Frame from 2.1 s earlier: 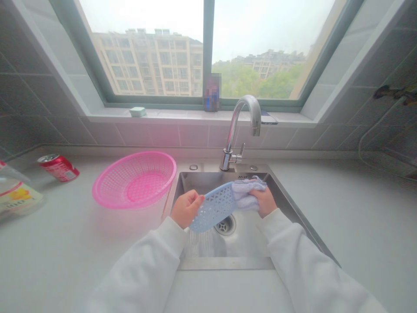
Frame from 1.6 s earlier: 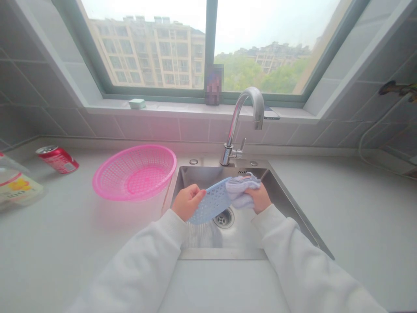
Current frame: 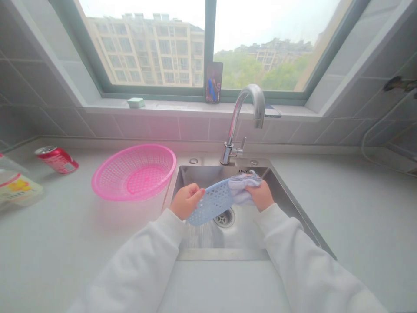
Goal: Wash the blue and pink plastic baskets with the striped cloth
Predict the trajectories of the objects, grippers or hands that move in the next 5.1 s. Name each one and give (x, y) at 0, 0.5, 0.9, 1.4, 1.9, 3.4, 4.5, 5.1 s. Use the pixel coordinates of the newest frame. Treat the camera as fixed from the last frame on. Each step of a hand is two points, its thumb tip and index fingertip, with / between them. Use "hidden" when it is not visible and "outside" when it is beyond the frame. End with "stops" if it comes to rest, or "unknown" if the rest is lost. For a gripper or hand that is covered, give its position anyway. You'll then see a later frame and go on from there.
lavender striped cloth: (244, 187) (243, 189) (235, 197) (233, 196) (239, 194) (238, 194) (245, 186) (249, 186)
left hand: (205, 190)/(196, 199) (205, 192)/(206, 198) (208, 194)/(201, 202) (206, 192)/(198, 201) (207, 194)/(198, 202) (209, 197)/(204, 201) (205, 191)/(197, 199) (206, 193)/(196, 200)
right hand: (241, 184)/(241, 179) (242, 186)/(241, 181) (232, 196)/(232, 189) (230, 195)/(233, 187) (235, 191)/(236, 185) (233, 195)/(235, 188) (240, 184)/(242, 179) (247, 181)/(248, 177)

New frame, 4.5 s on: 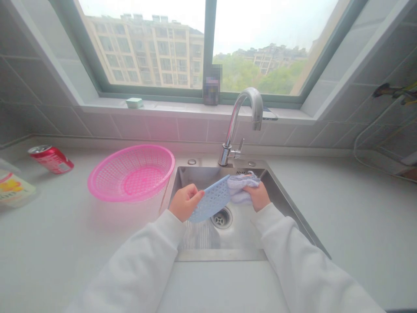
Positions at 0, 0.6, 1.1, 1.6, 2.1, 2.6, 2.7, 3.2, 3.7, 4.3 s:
lavender striped cloth: (242, 187) (246, 187) (246, 187) (230, 198) (236, 190) (234, 191) (244, 186) (235, 195) (234, 195) (232, 197)
left hand: (203, 191)/(195, 200) (204, 193)/(194, 200) (205, 198)/(208, 199) (205, 193)/(199, 201) (204, 193)/(197, 201) (205, 192)/(198, 201) (205, 193)/(198, 201) (207, 194)/(202, 201) (205, 196)/(204, 200) (205, 192)/(198, 201)
right hand: (238, 185)/(240, 180) (245, 182)/(246, 178) (244, 183)/(245, 178) (227, 197)/(229, 191) (232, 188)/(234, 183) (230, 189)/(232, 184) (239, 181)/(242, 178) (232, 196)/(233, 188) stops

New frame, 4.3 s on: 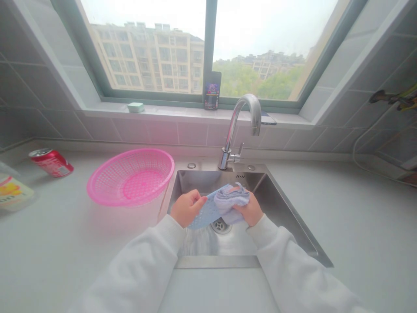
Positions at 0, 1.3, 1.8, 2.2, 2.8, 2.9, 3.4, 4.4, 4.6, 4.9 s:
lavender striped cloth: (231, 202) (247, 193) (243, 193) (238, 197) (245, 194) (239, 195) (238, 195) (232, 205) (243, 194) (233, 203)
right hand: (229, 201)/(229, 194) (242, 187)/(243, 186) (238, 188)/(242, 185) (235, 194)/(237, 188) (240, 191)/(242, 186) (234, 195)/(237, 189) (233, 195)/(236, 189) (230, 202)/(232, 195) (239, 191)/(242, 186) (231, 201)/(234, 193)

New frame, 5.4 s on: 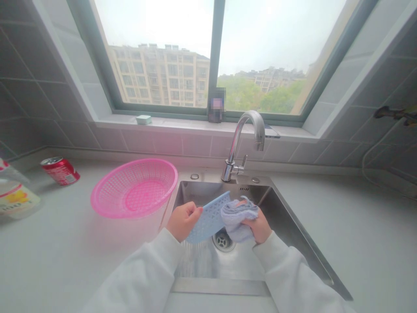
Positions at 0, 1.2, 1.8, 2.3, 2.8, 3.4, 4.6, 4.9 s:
lavender striped cloth: (238, 218) hidden (243, 211) (249, 207) (243, 209) (237, 215) (240, 209) (241, 212)
left hand: (201, 207)/(192, 218) (206, 212)/(198, 222) (205, 212)/(198, 222) (204, 212)/(198, 222) (205, 216)/(202, 221) (203, 207)/(192, 217) stops

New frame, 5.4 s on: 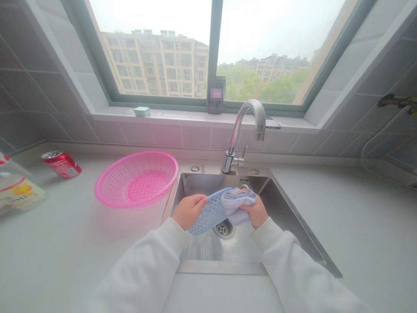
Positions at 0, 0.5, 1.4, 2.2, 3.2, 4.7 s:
lavender striped cloth: (238, 204) (240, 202) (234, 206) (254, 196) (241, 202) (252, 196)
left hand: (206, 200)/(210, 205) (207, 200)/(200, 209) (207, 200)/(199, 209) (203, 199)/(195, 208) (209, 202)/(204, 210) (205, 199)/(199, 208)
right hand: (235, 203)/(237, 196) (237, 202)/(239, 195) (231, 206)/(232, 198) (250, 190)/(251, 188) (236, 202)/(238, 195) (248, 189)/(252, 187)

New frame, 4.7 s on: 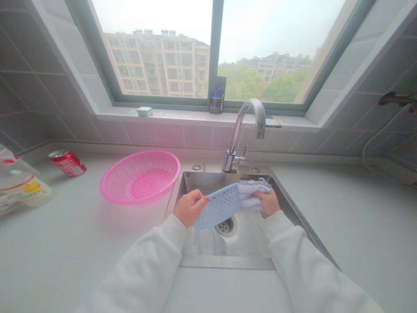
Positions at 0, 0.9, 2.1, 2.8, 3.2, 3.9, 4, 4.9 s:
blue perforated plastic basket: (219, 206) (213, 211) (219, 204) (213, 208) (214, 207) (214, 198) (215, 199) (218, 205)
lavender striped cloth: (253, 194) (231, 209) (247, 194) (233, 206) (237, 203) (248, 193) stops
left hand: (207, 196)/(201, 205) (211, 200)/(205, 207) (209, 197)/(202, 205) (210, 198)/(202, 205) (207, 196)/(200, 204) (202, 192)/(196, 201) (201, 190)/(196, 200) (207, 195)/(199, 204)
right hand: (249, 188)/(253, 185) (226, 209)/(227, 202) (241, 193)/(244, 188) (229, 204)/(231, 197) (233, 203)/(235, 195) (245, 190)/(249, 186) stops

